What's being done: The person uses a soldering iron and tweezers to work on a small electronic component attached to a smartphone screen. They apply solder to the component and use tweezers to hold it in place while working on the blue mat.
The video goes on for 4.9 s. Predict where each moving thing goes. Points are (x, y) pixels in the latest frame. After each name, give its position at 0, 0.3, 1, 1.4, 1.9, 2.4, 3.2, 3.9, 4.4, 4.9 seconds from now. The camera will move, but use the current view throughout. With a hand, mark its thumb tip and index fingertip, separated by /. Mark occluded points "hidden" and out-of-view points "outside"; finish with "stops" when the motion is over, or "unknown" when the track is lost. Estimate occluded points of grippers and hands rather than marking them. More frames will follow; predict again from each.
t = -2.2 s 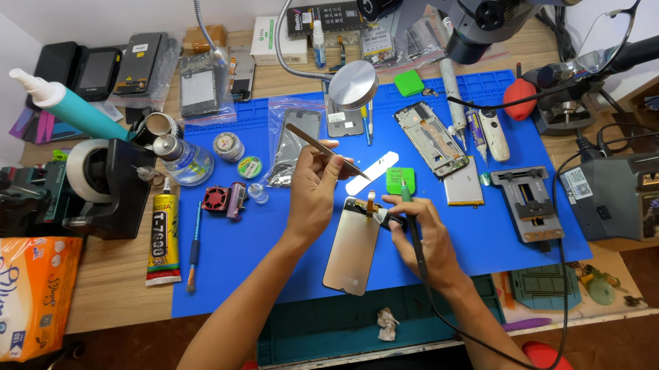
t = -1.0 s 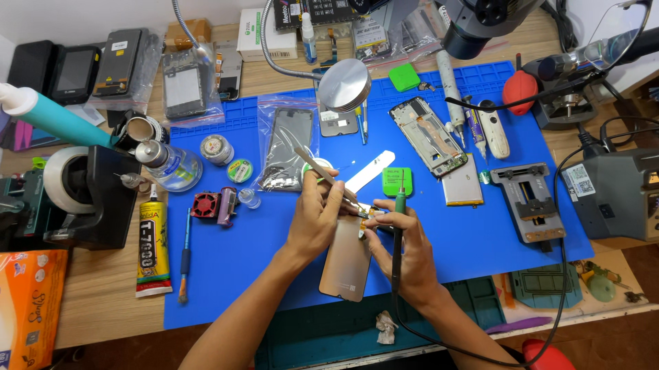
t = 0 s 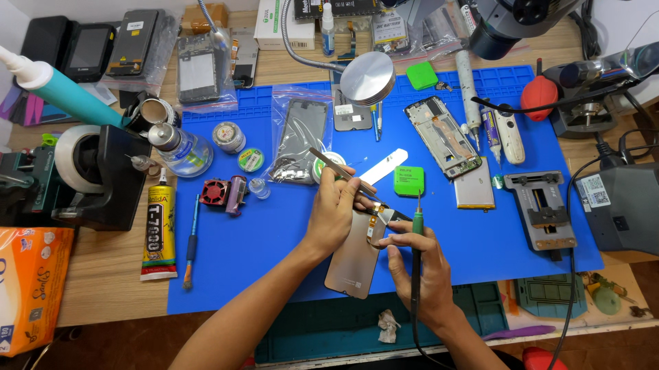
green and black soldering iron: (417, 247) (427, 240) (442, 221) (446, 213) (449, 215) (452, 217) (453, 217) (451, 218) (451, 217) (441, 225)
right hand: (389, 251)/(395, 238) (400, 243)/(406, 231) (427, 205)/(419, 181) (424, 199)/(424, 184) (428, 200)/(429, 186) (429, 201)/(428, 188) (430, 201)/(429, 188) (429, 202)/(428, 189) (430, 201)/(428, 188) (420, 214)/(412, 204)

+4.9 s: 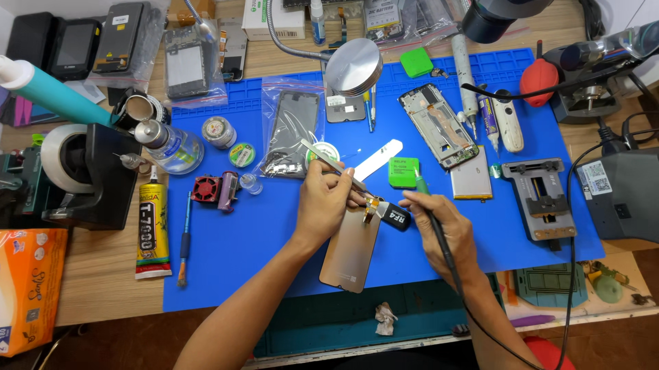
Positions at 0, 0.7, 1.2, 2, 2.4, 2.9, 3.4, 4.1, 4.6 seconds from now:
green and black soldering iron: (433, 217) (441, 209) (433, 218) (426, 232) (425, 232) (425, 232) (424, 232) (430, 229) (431, 229)
right hand: (413, 206)/(404, 196) (430, 201)/(423, 178) (418, 212)/(416, 203) (407, 225)/(404, 214) (406, 225)/(402, 215) (404, 225)/(401, 215) (404, 224)/(400, 214) (412, 221)/(407, 211) (412, 221)/(407, 210)

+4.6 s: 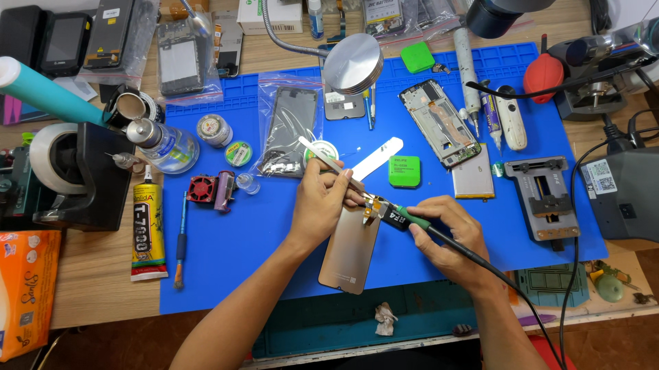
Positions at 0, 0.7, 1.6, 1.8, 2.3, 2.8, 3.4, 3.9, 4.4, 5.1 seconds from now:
green and black soldering iron: (432, 230) (432, 230) (394, 238) (396, 240) (420, 216) (420, 217) (426, 243) (414, 243) stops
right hand: (413, 221)/(408, 211) (412, 222)/(409, 212) (372, 252)/(379, 238) (372, 253)/(380, 239) (394, 224)/(402, 217) (396, 223)/(401, 213) (409, 236)/(406, 218) (398, 236)/(401, 227) (399, 234)/(400, 224) (399, 232)/(400, 221)

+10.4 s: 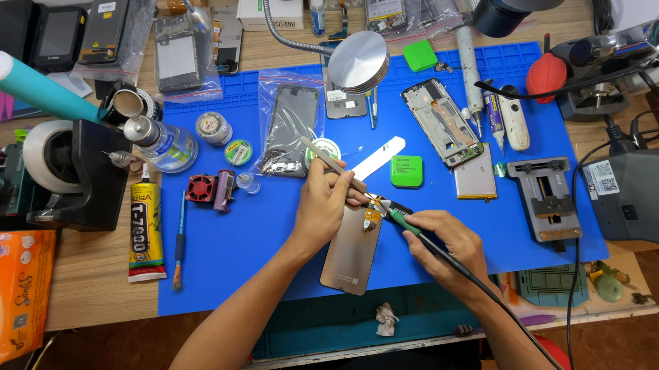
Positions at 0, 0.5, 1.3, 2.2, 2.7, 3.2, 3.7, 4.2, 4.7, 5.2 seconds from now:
metal tweezers: (336, 166) (336, 167) (335, 166) (336, 167) (335, 164) (292, 183) (278, 213) (277, 218) (279, 219) (277, 190)
green and black soldering iron: (420, 235) (424, 235) (420, 234) (430, 242) (530, 244) outside outside outside outside hidden
purple flux syringe: (494, 117) (494, 117) (494, 117) (494, 117) (494, 117) (494, 117) (494, 117) (494, 117) (494, 117) (513, 107)
left hand: (347, 170)/(342, 167) (344, 169)/(342, 167) (344, 169)/(341, 167) (345, 170)/(342, 167) (351, 170)/(345, 167) (309, 178)/(298, 176) (293, 210)/(284, 206) (294, 216)/(287, 209) (295, 220)/(289, 211) (293, 191)/(289, 179)
right hand: (407, 230)/(407, 221) (412, 228)/(412, 219) (406, 229)/(407, 221) (416, 233)/(416, 227) (532, 246)/(523, 225) outside outside outside (512, 113)/(511, 109) (503, 121)/(524, 121)

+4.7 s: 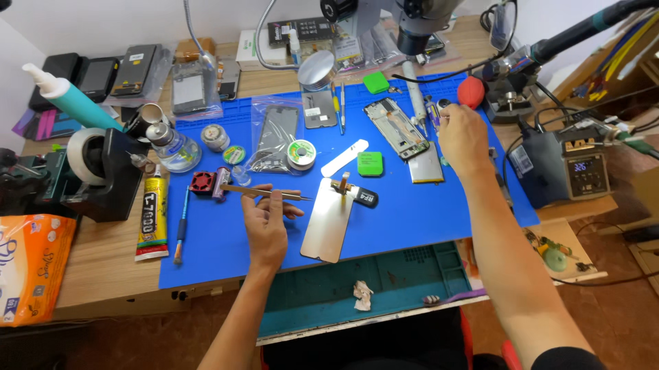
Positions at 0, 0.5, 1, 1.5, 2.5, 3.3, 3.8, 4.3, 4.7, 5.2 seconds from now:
metal tweezers: (264, 193) (261, 166) (303, 164) (307, 165) stops
purple flux syringe: (433, 113) (438, 110) (404, 154) (382, 160) (375, 165) (376, 164) (375, 164) (374, 165) (374, 165) (422, 148)
left hand: (276, 192)/(271, 188) (273, 165)/(270, 158) (314, 165)/(313, 162) (317, 168)/(317, 165) stops
right hand: (443, 119)/(443, 116) (432, 120)/(449, 120) (412, 151)/(406, 130) (400, 137)/(395, 165) (386, 149)/(383, 174) (385, 148)/(383, 172) (384, 150)/(383, 174) (384, 151)/(382, 174) (384, 150)/(382, 175) (424, 152)/(419, 129)

